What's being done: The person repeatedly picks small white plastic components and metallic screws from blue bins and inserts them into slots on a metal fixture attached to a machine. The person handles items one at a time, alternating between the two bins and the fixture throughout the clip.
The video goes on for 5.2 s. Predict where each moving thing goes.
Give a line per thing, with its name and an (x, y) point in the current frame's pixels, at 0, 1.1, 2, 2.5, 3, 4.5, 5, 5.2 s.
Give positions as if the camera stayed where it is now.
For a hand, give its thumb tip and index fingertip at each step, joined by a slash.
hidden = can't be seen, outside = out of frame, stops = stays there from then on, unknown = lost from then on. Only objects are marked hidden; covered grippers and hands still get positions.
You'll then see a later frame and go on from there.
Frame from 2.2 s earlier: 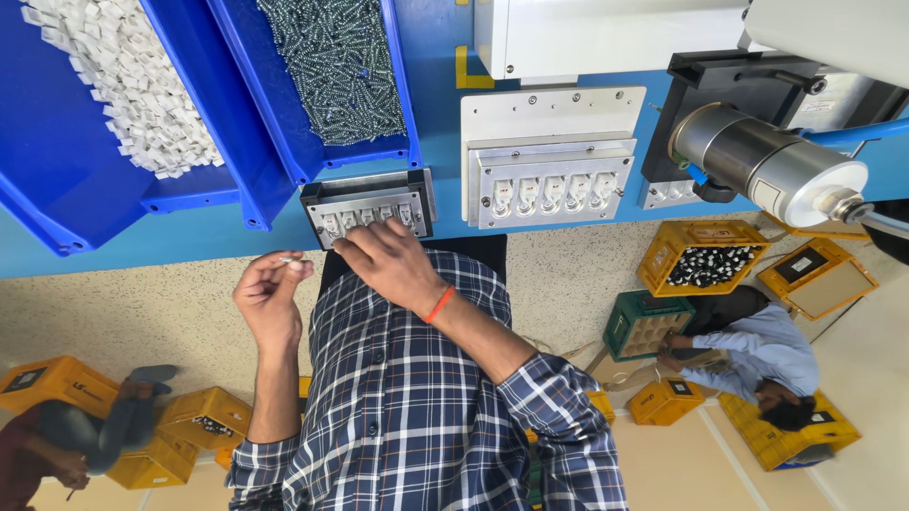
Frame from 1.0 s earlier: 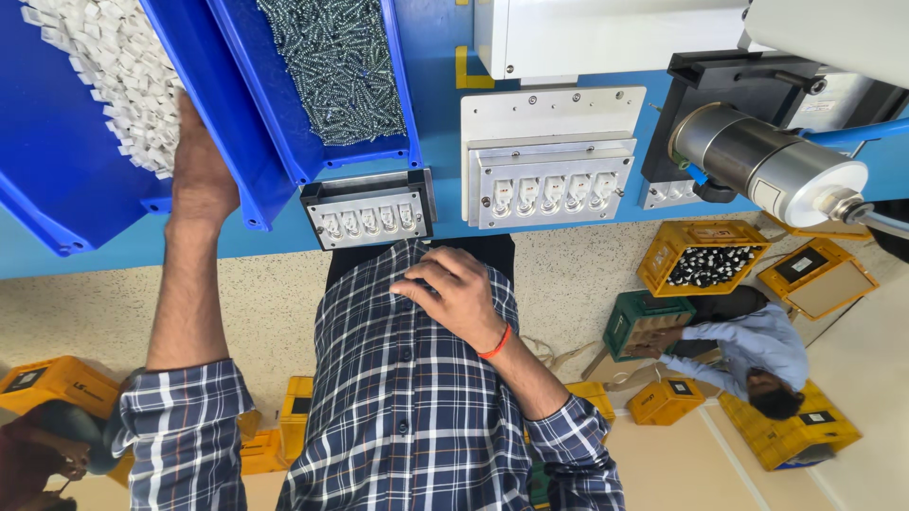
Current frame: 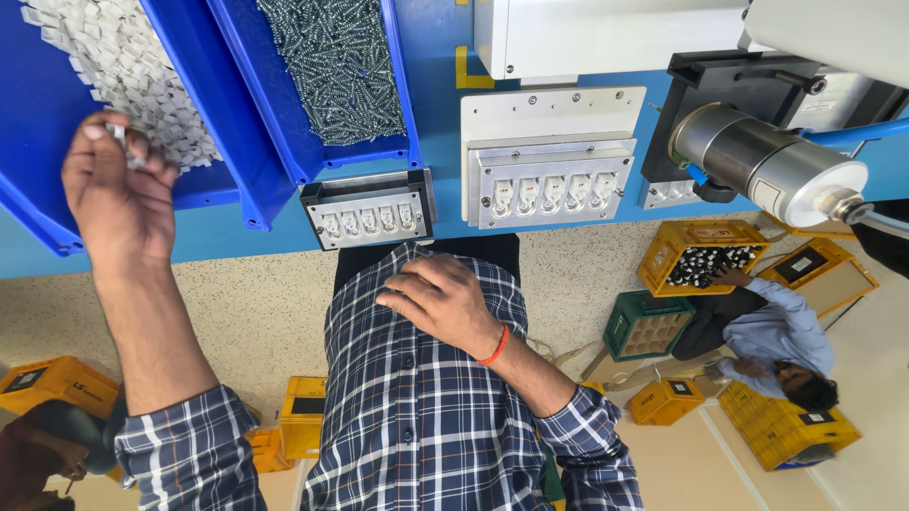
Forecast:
handful of small white plastic pieces: (125, 146) (323, 291) (338, 283) (350, 266) (340, 265) (325, 266) (319, 263) (314, 262)
left hand: (95, 129)/(131, 141) (313, 276)/(332, 296) (332, 265)/(338, 304) (345, 258)/(369, 269) (335, 256)/(341, 255) (328, 263)/(333, 255) (323, 262)/(326, 248) (318, 261)/(322, 248)
right hand: (381, 306)/(393, 288) (411, 234)/(406, 224) (402, 233)/(406, 213) (393, 236)/(390, 224) (389, 222)/(384, 212) (371, 245)/(367, 231) (372, 230)/(369, 219) (369, 232)/(364, 220)

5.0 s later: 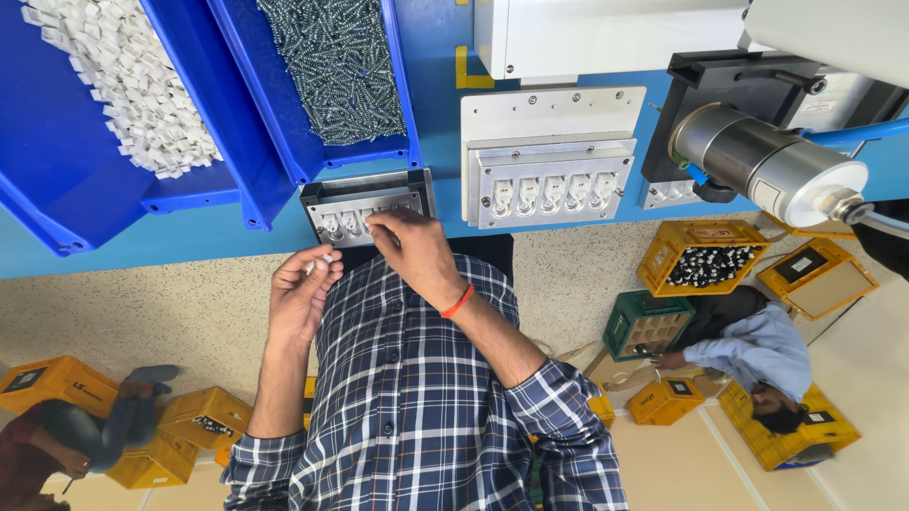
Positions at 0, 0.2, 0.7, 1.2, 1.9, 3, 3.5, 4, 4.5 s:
handful of small white plastic pieces: (320, 263) (314, 261) (310, 260) (311, 260) (314, 264) (300, 263) (292, 264) hidden hidden
left hand: (324, 262)/(327, 248) (319, 260)/(322, 248) (314, 259)/(317, 245) (316, 259)/(318, 248) (331, 261)/(328, 250) (289, 258)/(304, 248) (295, 260)/(295, 244) (159, 225)/(128, 203) (303, 247)/(295, 233)
right hand: (373, 230)/(370, 219) (370, 231)/(365, 220) (367, 228)/(364, 221) (369, 224)/(372, 225) (335, 274)/(327, 261) (348, 220)/(347, 223) (323, 258)/(306, 243) (332, 236)/(324, 228) (326, 228)/(321, 223)

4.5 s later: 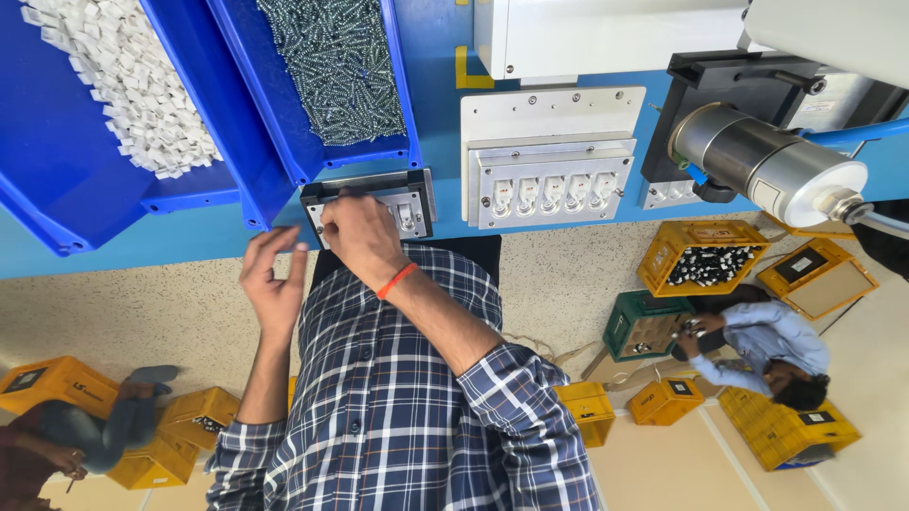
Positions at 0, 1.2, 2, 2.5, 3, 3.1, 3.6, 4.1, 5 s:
metal five-slot fixture plate: (371, 217) (371, 217) (371, 217) (371, 217) (376, 247) (419, 257) hidden hidden (897, 165)
metal five-slot fixture plate: (552, 192) (552, 192) (552, 192) (552, 192) (552, 192) (552, 192) (562, 192) (563, 192) (410, 271)
left hand: (305, 245)/(296, 231) (369, 234)/(363, 216) (230, 246)/(257, 228) (49, 252)/(78, 234) (52, 296)/(87, 288) (215, 280)/(220, 283) (534, 185)/(557, 141) (548, 183)/(558, 146) (396, 283)/(394, 242)
right hand: (327, 227)/(323, 222) (387, 231)/(390, 217) (254, 268)/(234, 260) (326, 256)/(305, 236) (378, 243)/(359, 216) (426, 256)/(414, 233) (829, 201)/(871, 175) (856, 154)/outside (674, 211)/(702, 194)

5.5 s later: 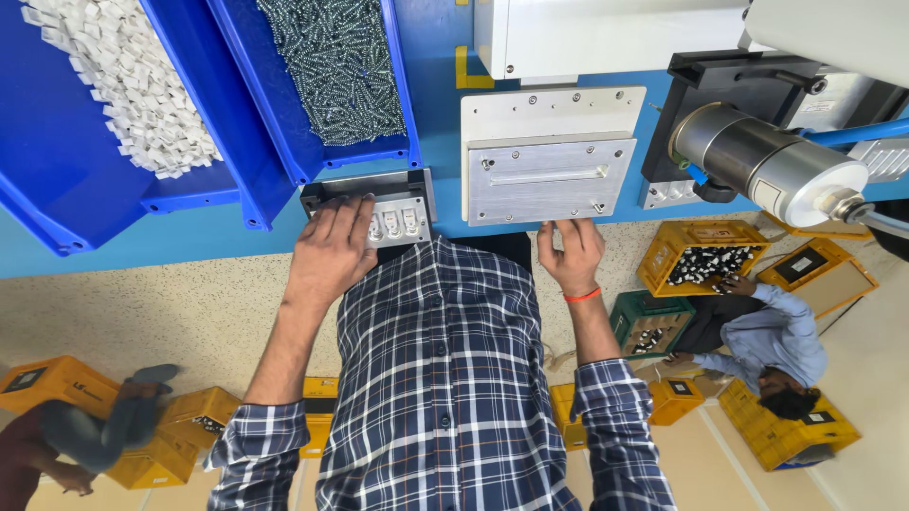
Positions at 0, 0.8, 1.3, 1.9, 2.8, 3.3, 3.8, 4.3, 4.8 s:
handful of metal screws: hidden hidden hidden (345, 128) (335, 156) (369, 266) (354, 273) (327, 269) (359, 268)
left hand: (368, 247)/(366, 196) (378, 116)/(367, 71) (382, 108)/(372, 89) (329, 81)/(350, 73) (322, 144)/(343, 120) (379, 264)/(387, 252) (357, 273)/(366, 269) (331, 268)/(339, 262) (370, 274)/(373, 266)
right hand: (549, 221)/(555, 211) (541, 226)/(550, 216) (548, 222)/(551, 214) (554, 223)/(561, 214) (463, 274)/(466, 269) (387, 280)/(390, 252) (395, 283)/(395, 270) (414, 228)/(412, 219) (385, 275)/(375, 262)

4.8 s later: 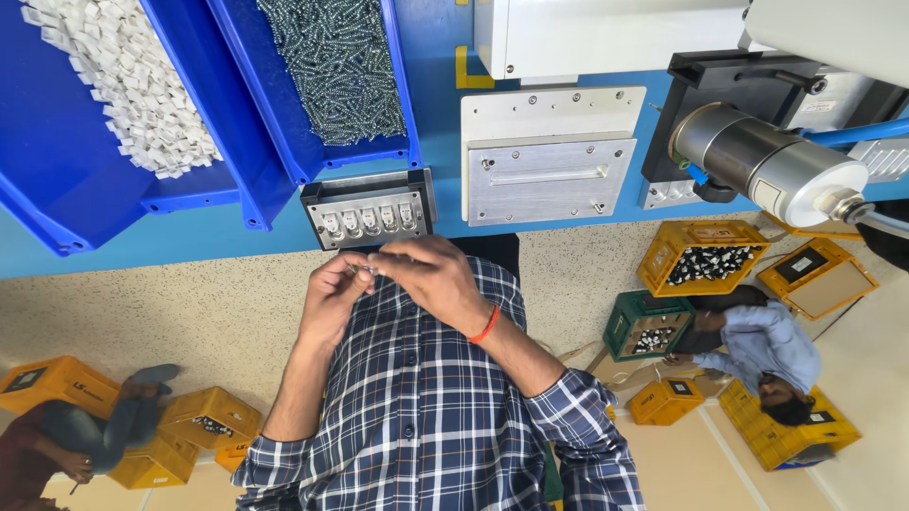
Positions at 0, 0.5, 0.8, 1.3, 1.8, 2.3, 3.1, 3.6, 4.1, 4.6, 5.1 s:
handful of metal screws: (359, 268) (345, 250) (345, 256) (358, 247) (336, 261) (335, 258) (311, 256) (317, 263) (320, 263) (288, 266) (261, 268)
left hand: (371, 273)/(373, 266) (340, 247)/(353, 245) (346, 257)/(357, 249) (348, 256)/(361, 242) (340, 266)/(344, 241) (338, 261)/(337, 231) (316, 264)/(314, 240) (326, 269)/(318, 237) (333, 268)/(318, 238) (301, 268)/(292, 243) (238, 287)/(242, 242)
right hand: (386, 275)/(375, 262) (396, 245)/(396, 236) (397, 233)/(392, 222) (375, 260)/(373, 247) (370, 244)/(357, 225) (348, 270)/(349, 260) (358, 245)/(355, 234) (354, 242)/(355, 234) (338, 260)/(344, 234) (341, 252)/(334, 242) (337, 241)/(335, 235)

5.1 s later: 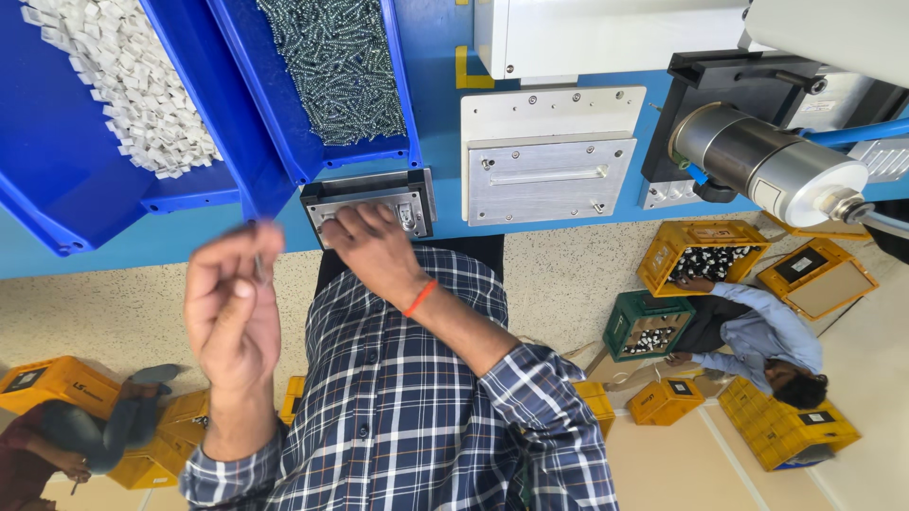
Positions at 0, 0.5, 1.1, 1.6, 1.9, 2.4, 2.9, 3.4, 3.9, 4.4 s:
handful of small white plastic pieces: hidden hidden (170, 136) (133, 157) (133, 169) (295, 284) (319, 280) (339, 276) (330, 276) (336, 264)
left hand: (237, 286)/(242, 241) (242, 130)/(212, 79) (146, 100)/(160, 109) (100, 145)/(133, 151) (92, 150)/(117, 128) (268, 277)/(297, 275) (346, 283)/(368, 280) (326, 260)/(347, 263) (322, 264)/(335, 255) (338, 264)/(345, 253)
right hand: (337, 240)/(335, 234) (384, 271)/(402, 263) (387, 278)/(403, 268) (372, 292)/(384, 272) (359, 302)/(366, 279) (334, 338)/(336, 312) (362, 303)/(363, 280) (399, 250)/(393, 237) (408, 227)/(402, 216) (408, 222)/(405, 210)

